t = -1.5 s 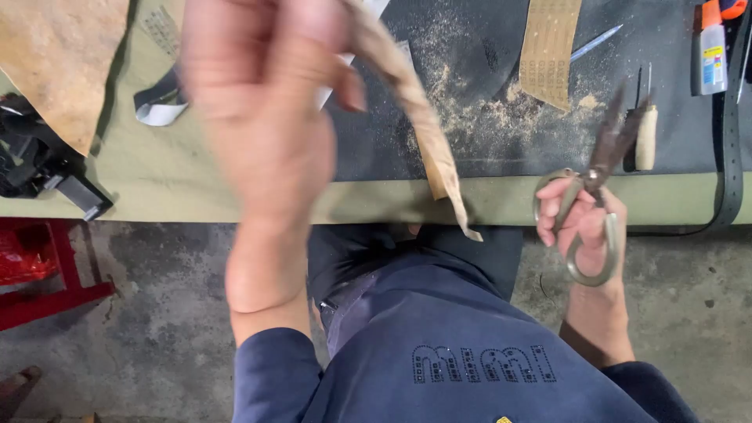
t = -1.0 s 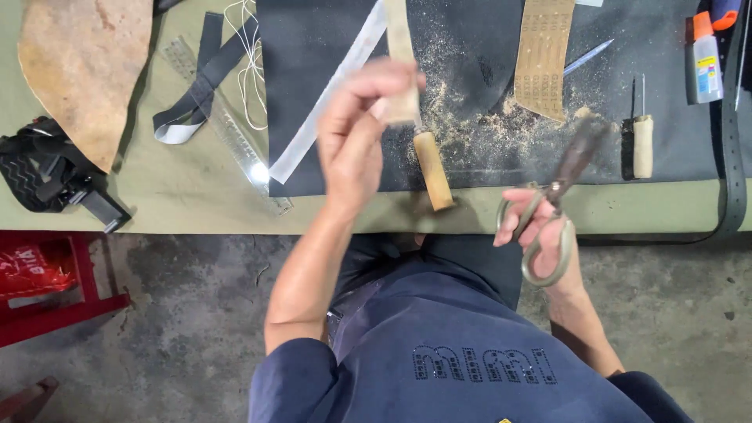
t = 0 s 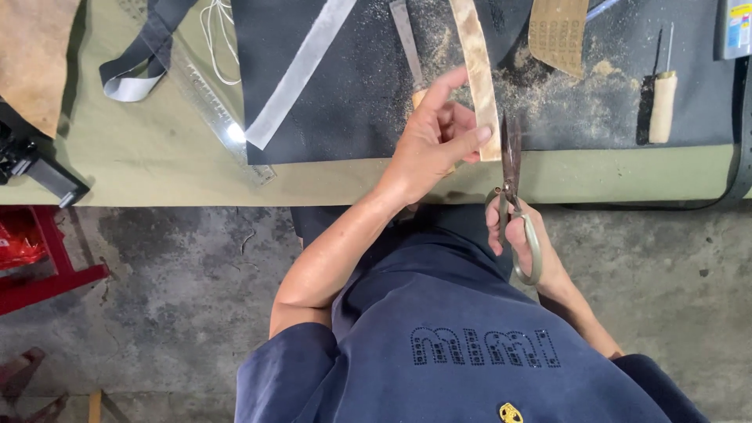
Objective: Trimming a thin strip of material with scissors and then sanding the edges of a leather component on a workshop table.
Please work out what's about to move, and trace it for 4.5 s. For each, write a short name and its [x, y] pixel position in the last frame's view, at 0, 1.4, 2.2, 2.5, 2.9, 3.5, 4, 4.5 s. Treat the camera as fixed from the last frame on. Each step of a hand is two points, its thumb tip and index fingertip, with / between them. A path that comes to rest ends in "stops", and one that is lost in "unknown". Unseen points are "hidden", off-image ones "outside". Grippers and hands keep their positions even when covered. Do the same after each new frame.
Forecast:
thin tan leather strip: [474, 53] [483, 76] [484, 72] [481, 71] [481, 77] [478, 75] [480, 81] [478, 84]
left hand: [486, 133]/[473, 70] [494, 132]/[473, 74] [496, 138]/[475, 78] [496, 140]/[475, 80] [494, 146]/[474, 89] [492, 148]/[470, 89] [494, 153]/[474, 97] [490, 155]/[470, 99]
right hand: [515, 222]/[490, 226] [512, 221]/[501, 225] [491, 216]/[510, 233] [494, 217]/[514, 234] [503, 211]/[508, 230] [497, 215]/[506, 232] [486, 210]/[503, 226] [500, 214]/[496, 220]

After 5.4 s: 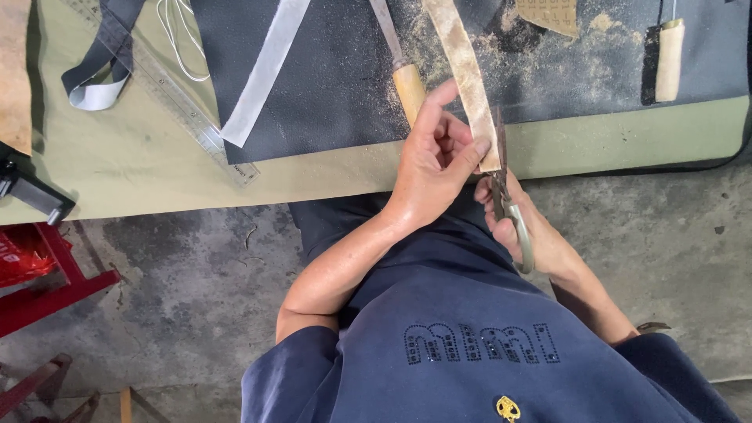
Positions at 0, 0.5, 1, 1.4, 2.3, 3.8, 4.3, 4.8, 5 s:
thin tan leather strip: [463, 65] [461, 69] [456, 68] [461, 71] [456, 77] [455, 74] [461, 73] [403, 68] [394, 65]
large metal scissors: [502, 188] [503, 190] [497, 187] [501, 188] [500, 194] [496, 190] [497, 190] [544, 119] [536, 116]
tiny leather sliver: hidden hidden hidden hidden hidden hidden hidden [534, 78] [516, 87]
left hand: [484, 143]/[461, 83] [482, 148]/[456, 87] [480, 147]/[456, 88] [478, 150]/[457, 90] [477, 136]/[462, 88] [475, 143]/[449, 84] [480, 143]/[453, 84] [432, 132]/[411, 82] [427, 128]/[408, 86]
right hand: [502, 219]/[473, 189] [491, 205]/[498, 215] [491, 213]/[470, 180] [478, 189]/[486, 210] [474, 201]/[492, 212] [471, 192]/[481, 212] [462, 187]/[494, 213] [532, 163]/[517, 139] [550, 159]/[505, 149]

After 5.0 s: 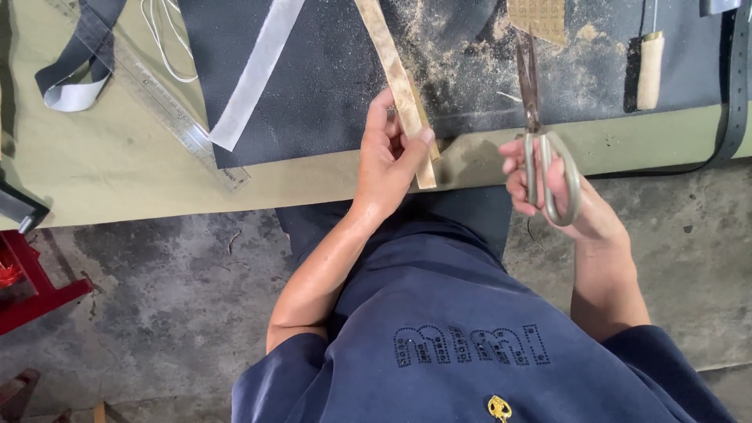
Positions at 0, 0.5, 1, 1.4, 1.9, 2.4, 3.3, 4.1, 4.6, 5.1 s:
thin tan leather strip: [394, 68] [378, 65] [373, 51] [365, 36] [393, 64] [423, 69] [414, 50] [407, 127] [404, 124] [385, 224]
large metal scissors: [532, 121] [619, 45] [623, 35] stops
brown sandpaper piece: [536, 16] [536, 16] [536, 16] [536, 16] [536, 16] [536, 16] outside [452, 25] [438, 57] [404, 59]
tiny leather sliver: [509, 96] [509, 96] [508, 85] [530, 121] hidden hidden hidden hidden hidden hidden
left hand: [427, 132]/[408, 90] [395, 117]/[396, 87] [399, 127]/[398, 95] [397, 130]/[382, 88] [422, 179]/[397, 127] [375, 248]/[382, 219] [402, 130]/[405, 141] [401, 142]/[413, 152] [400, 142]/[413, 155] [395, 150]/[392, 159]
right hand: [549, 163]/[502, 153] [590, 76]/[632, 71] [502, 86]/[509, 78] [549, 121]/[553, 137] [452, 145]/[440, 134] [412, 36]/[421, 49] outside [411, 36]/[440, 27] [408, 73]/[454, 62] [391, 61]/[427, 81]

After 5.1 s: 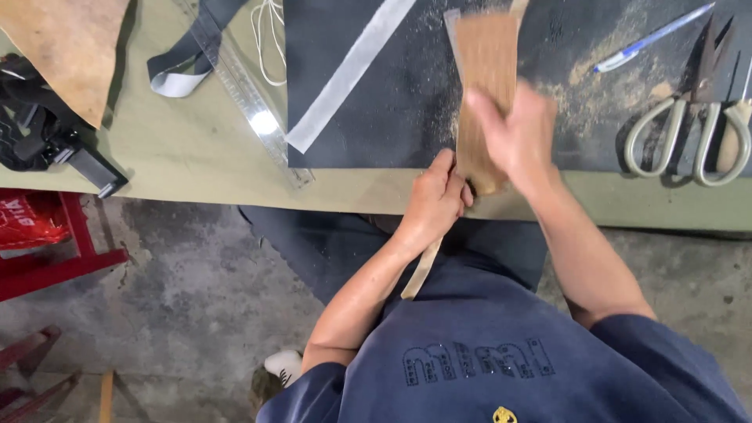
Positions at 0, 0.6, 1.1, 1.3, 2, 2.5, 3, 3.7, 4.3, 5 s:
thin tan leather strip: [437, 244] [483, 127] [459, 152] [456, 163] [414, 255] [408, 263] [470, 150] [468, 159] [467, 163] [473, 174]
brown sandpaper piece: [486, 94] [572, 49] [519, 105] [510, 108] [495, 119] [497, 85] [557, 73] [522, 75] [531, 72] [511, 133]
left hand: [457, 176]/[454, 184] [464, 168]/[463, 184] [433, 179]/[438, 184] [435, 194]/[437, 193] [461, 163]/[457, 180] [457, 163]/[458, 175] [457, 162]/[464, 176] [459, 164]/[460, 184] [458, 171]/[461, 186] [472, 169]/[473, 182]
right hand: [469, 93]/[499, 116] [552, 39]/[575, 16] [488, 113]/[504, 100] [482, 117]/[495, 112] [478, 125]/[493, 134] [482, 87]/[502, 113] [531, 80]/[543, 79] [510, 73]/[525, 103] [518, 72]/[537, 94] [498, 136]/[511, 136]

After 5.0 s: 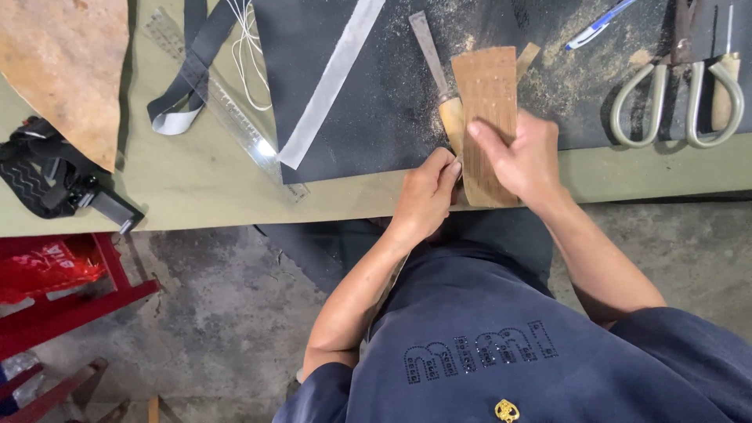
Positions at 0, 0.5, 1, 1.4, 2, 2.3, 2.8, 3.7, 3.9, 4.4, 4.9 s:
thin tan leather strip: [456, 168] [445, 171] [441, 163] [444, 160] [439, 164] [440, 162] [429, 154] [443, 138] [444, 135] [445, 127] [472, 46]
brown sandpaper piece: [488, 123] [480, 126] [514, 54] [483, 102] [468, 109] [509, 60] [468, 130] [471, 93] [464, 74] [462, 114] [453, 94]
left hand: [453, 164]/[458, 176] [436, 178]/[446, 188] [432, 174]/[437, 187] [438, 169]/[443, 183] [435, 170]/[447, 179] [430, 173]/[443, 184] [426, 161]/[432, 150] [441, 140]/[454, 144] [436, 144]/[445, 151] [438, 141]/[440, 156] [429, 143]/[442, 139]
right hand: [475, 129]/[489, 126] [459, 131]/[472, 133] [498, 49]/[505, 44] [469, 108]/[480, 127] [454, 116]/[470, 117] [488, 63]/[499, 52] [450, 138]/[453, 135] [453, 109]/[467, 97] [456, 79]/[466, 80] [460, 116]/[477, 123] [445, 99]/[464, 98]

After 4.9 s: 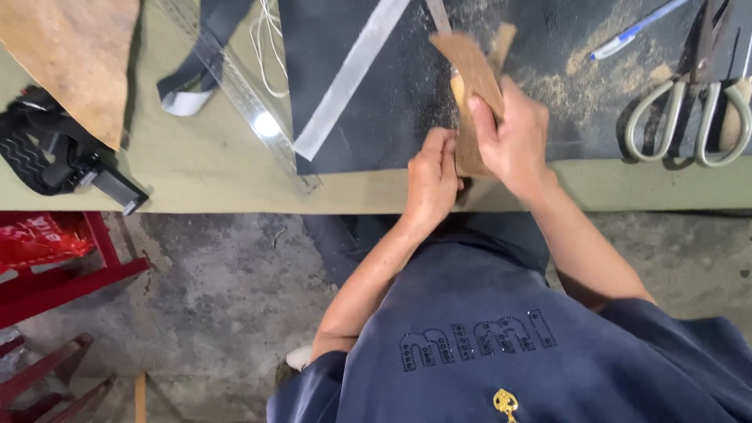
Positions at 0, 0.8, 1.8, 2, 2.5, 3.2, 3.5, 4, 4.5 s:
thin tan leather strip: [499, 49] [460, 140] [486, 122] [476, 143] [470, 138] [468, 134] [459, 143] [451, 151] [453, 150]
brown sandpaper piece: [476, 96] [482, 119] [577, 81] [556, 83] [504, 111] [557, 49] [490, 108] [483, 80] [485, 89]
left hand: [446, 144]/[459, 140] [448, 144]/[450, 130] [458, 152]/[455, 139] [449, 171]/[448, 156] [465, 146]/[468, 160] [452, 157]/[458, 168] [450, 157]/[454, 167] [443, 160]/[449, 171] [449, 157]/[456, 166]
right hand: [468, 101]/[486, 101] [474, 127]/[494, 133] [549, 84]/[562, 48] [532, 93]/[532, 69] [484, 118]/[498, 107] [551, 20]/[562, 46] [479, 115]/[495, 129] [472, 85]/[492, 97] [474, 92]/[492, 93]

